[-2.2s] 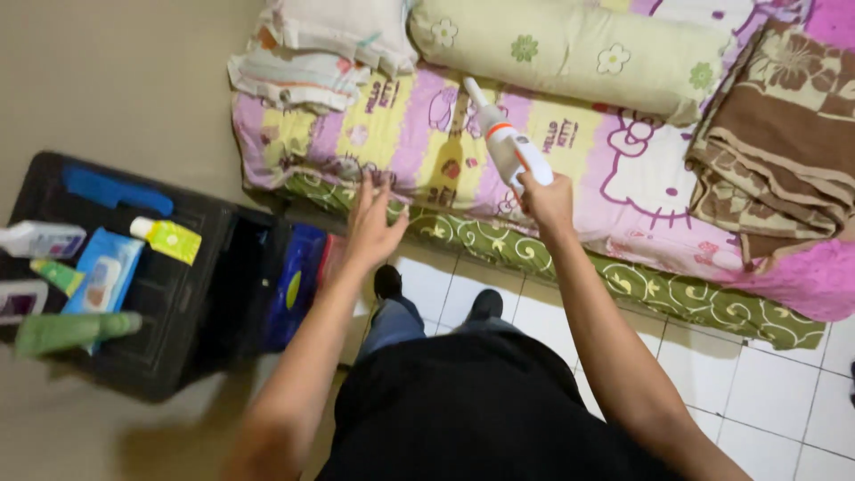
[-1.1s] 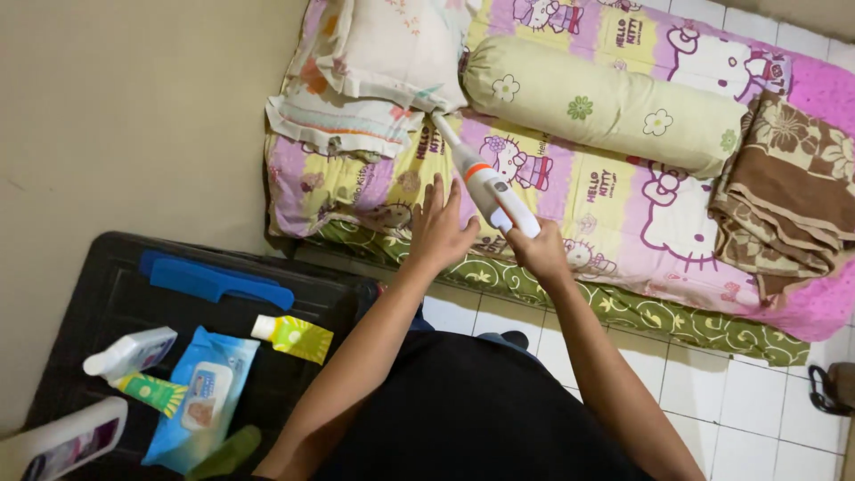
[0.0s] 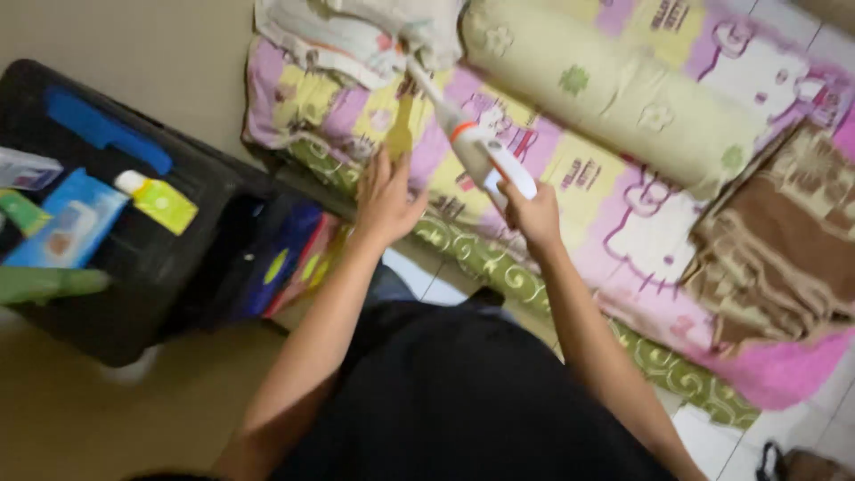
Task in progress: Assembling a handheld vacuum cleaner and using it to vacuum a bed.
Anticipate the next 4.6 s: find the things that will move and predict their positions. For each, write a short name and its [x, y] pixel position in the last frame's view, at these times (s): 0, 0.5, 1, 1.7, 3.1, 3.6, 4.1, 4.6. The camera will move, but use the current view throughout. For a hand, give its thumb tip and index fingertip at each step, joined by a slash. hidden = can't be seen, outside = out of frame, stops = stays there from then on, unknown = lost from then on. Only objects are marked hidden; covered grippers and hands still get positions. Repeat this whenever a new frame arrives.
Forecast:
white and orange handheld vacuum cleaner: [476, 147] [507, 144] [519, 138] [490, 148] [545, 269] [549, 307] [591, 347] [579, 366]
left hand: [427, 180]/[403, 139] [446, 206]/[413, 167] [448, 201]/[414, 165] [457, 227]/[422, 184] [399, 250]/[398, 205] [405, 296]/[407, 249] [447, 357]/[435, 309] [437, 385]/[428, 340]
right hand: [503, 182]/[501, 191] [532, 188]/[533, 197] [557, 179]/[557, 186] [508, 197]/[510, 198] [524, 316]/[525, 319] [529, 353]/[527, 360] [573, 403]/[571, 384] [589, 420]/[585, 405]

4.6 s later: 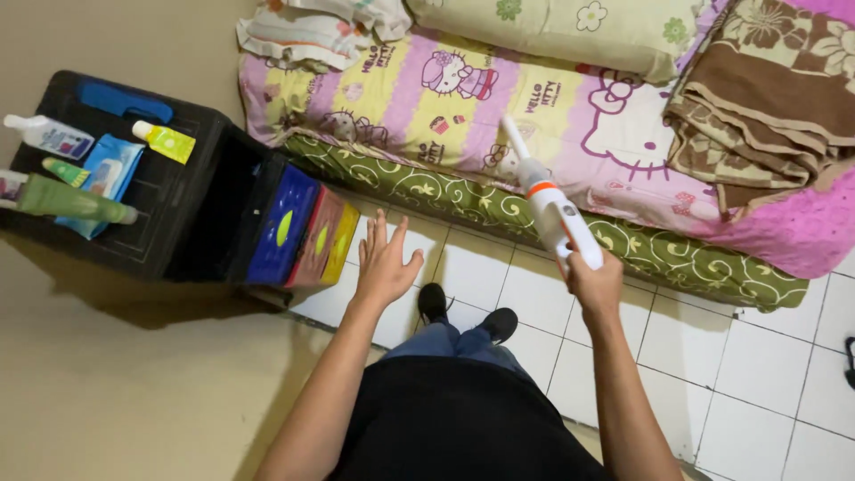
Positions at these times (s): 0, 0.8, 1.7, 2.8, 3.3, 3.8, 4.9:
white and orange handheld vacuum cleaner: [549, 206] [492, 194] [497, 207] [692, 245] [743, 228] [781, 191] outside
left hand: [419, 252]/[403, 215] [393, 236]/[383, 199] [338, 221]/[332, 184] [521, 246]/[518, 202] [594, 222]/[595, 178] [687, 196]/[696, 156] [844, 250]/[836, 206]
right hand: [572, 252]/[568, 246] [513, 249]/[513, 244] [489, 253]/[494, 248] [677, 292]/[671, 290] [739, 281]/[736, 274] [779, 257]/[773, 243] outside

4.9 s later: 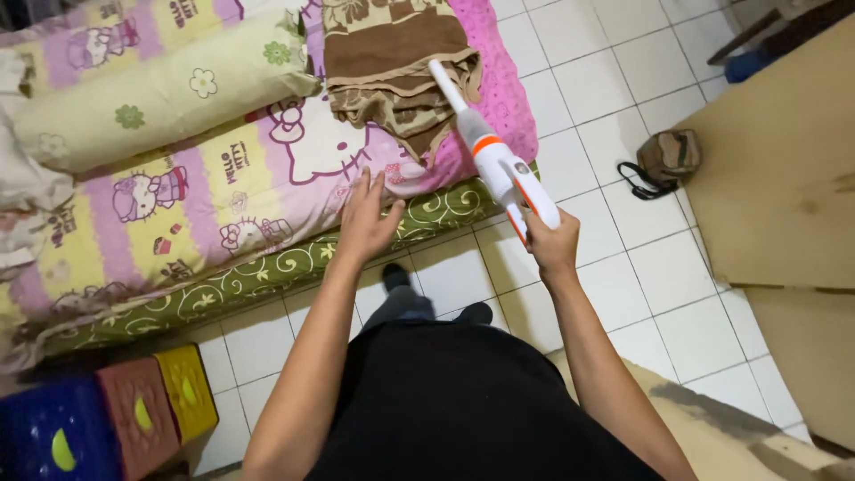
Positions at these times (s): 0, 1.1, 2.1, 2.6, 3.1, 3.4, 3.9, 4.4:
white and orange handheld vacuum cleaner: [496, 160] [622, 41] outside outside outside outside outside outside
left hand: [398, 202]/[376, 169] [544, 100]/[515, 78] [611, 22]/[570, 11] outside outside outside outside outside
right hand: [527, 211]/[520, 205] [700, 80]/[681, 73] outside outside outside outside outside outside

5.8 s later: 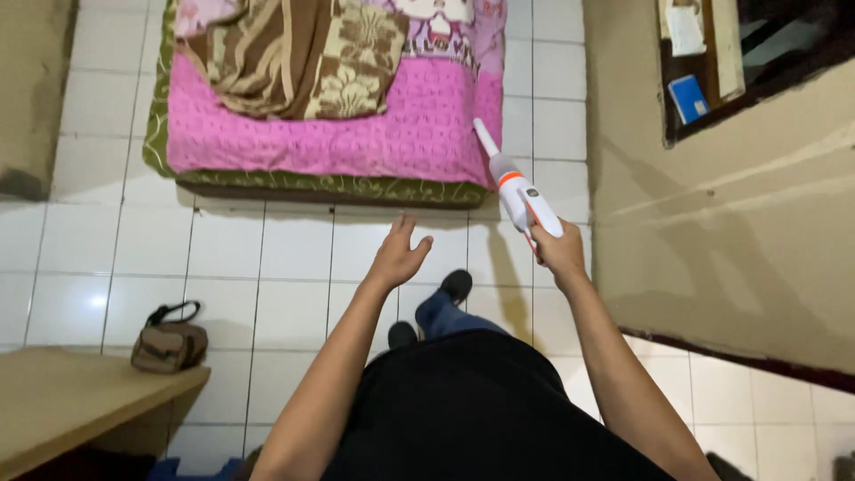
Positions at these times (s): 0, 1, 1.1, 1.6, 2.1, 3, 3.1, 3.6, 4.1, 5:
white and orange handheld vacuum cleaner: [517, 194] [562, 268] [579, 275] [596, 283] [592, 285] [410, 278] [391, 283] [259, 284] [160, 187] [90, 115]
left hand: [429, 239]/[410, 212] [486, 333]/[456, 302] [492, 336]/[460, 307] [509, 358]/[473, 331] [508, 357]/[473, 331] [353, 402]/[321, 385] [333, 407]/[303, 390] [255, 392]/[230, 381] [166, 304]/[134, 298] [37, 213]/[10, 204]
right hand: [534, 228]/[533, 232] [579, 291]/[578, 297] [599, 299]/[597, 305] [620, 303]/[616, 306] [615, 307]/[615, 311] [445, 295]/[445, 286] [425, 302]/[426, 292] [307, 298]/[309, 291] [208, 195]/[214, 195] [122, 131]/[135, 129]

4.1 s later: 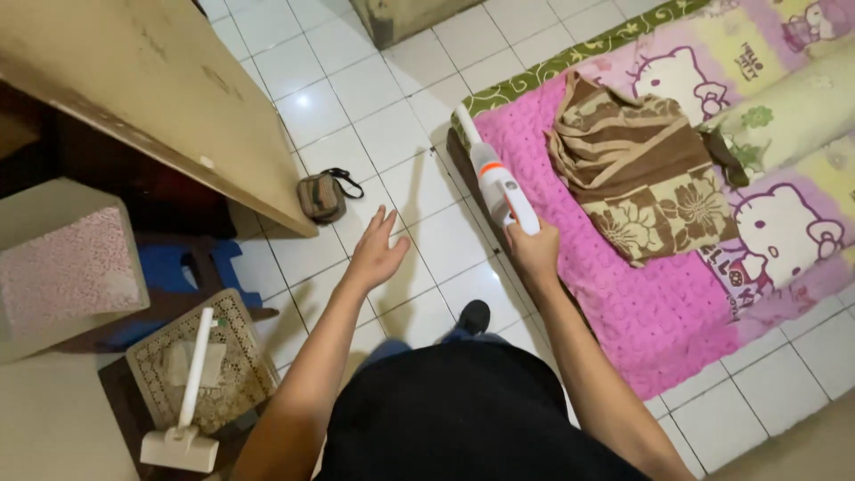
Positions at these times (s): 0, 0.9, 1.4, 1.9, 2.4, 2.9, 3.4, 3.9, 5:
white and orange handheld vacuum cleaner: [496, 182] [508, 89] [511, 40] outside outside outside outside outside outside
left hand: [405, 239]/[392, 209] [416, 105]/[408, 81] [395, 36]/[392, 14] outside outside outside outside outside outside
right hand: [511, 220]/[511, 220] [511, 118]/[515, 122] [506, 60]/[511, 65] outside/[539, 4] outside outside outside outside outside

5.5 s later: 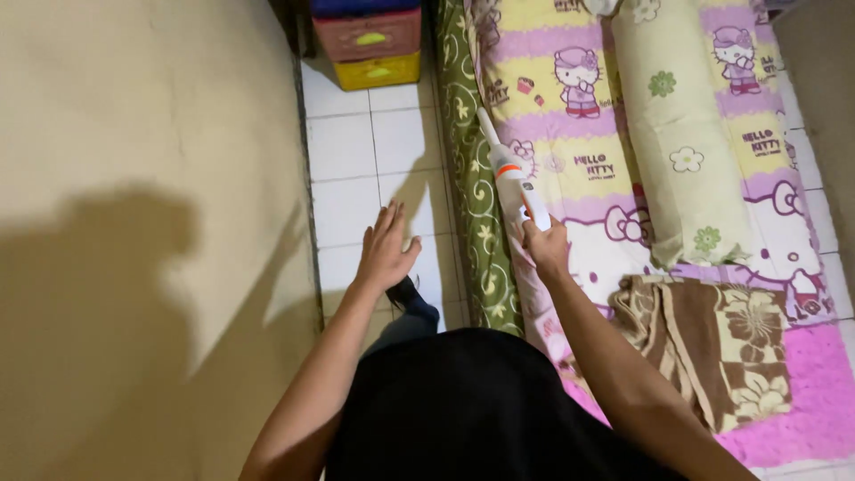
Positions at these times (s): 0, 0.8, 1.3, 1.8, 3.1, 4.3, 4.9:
white and orange handheld vacuum cleaner: [513, 184] [485, 37] outside outside [475, 156] [493, 156] [515, 120]
left hand: [418, 240]/[399, 204] [389, 86]/[374, 53] [414, 6]/outside outside [393, 90]/[424, 75] [437, 80]/[469, 78] [441, 77]/[473, 73]
right hand: [527, 226]/[526, 220] [495, 73]/[495, 70] [496, 11]/[499, 10] [477, 4]/[483, 12] [428, 185]/[437, 189] [433, 163]/[444, 172] [458, 136]/[466, 142]

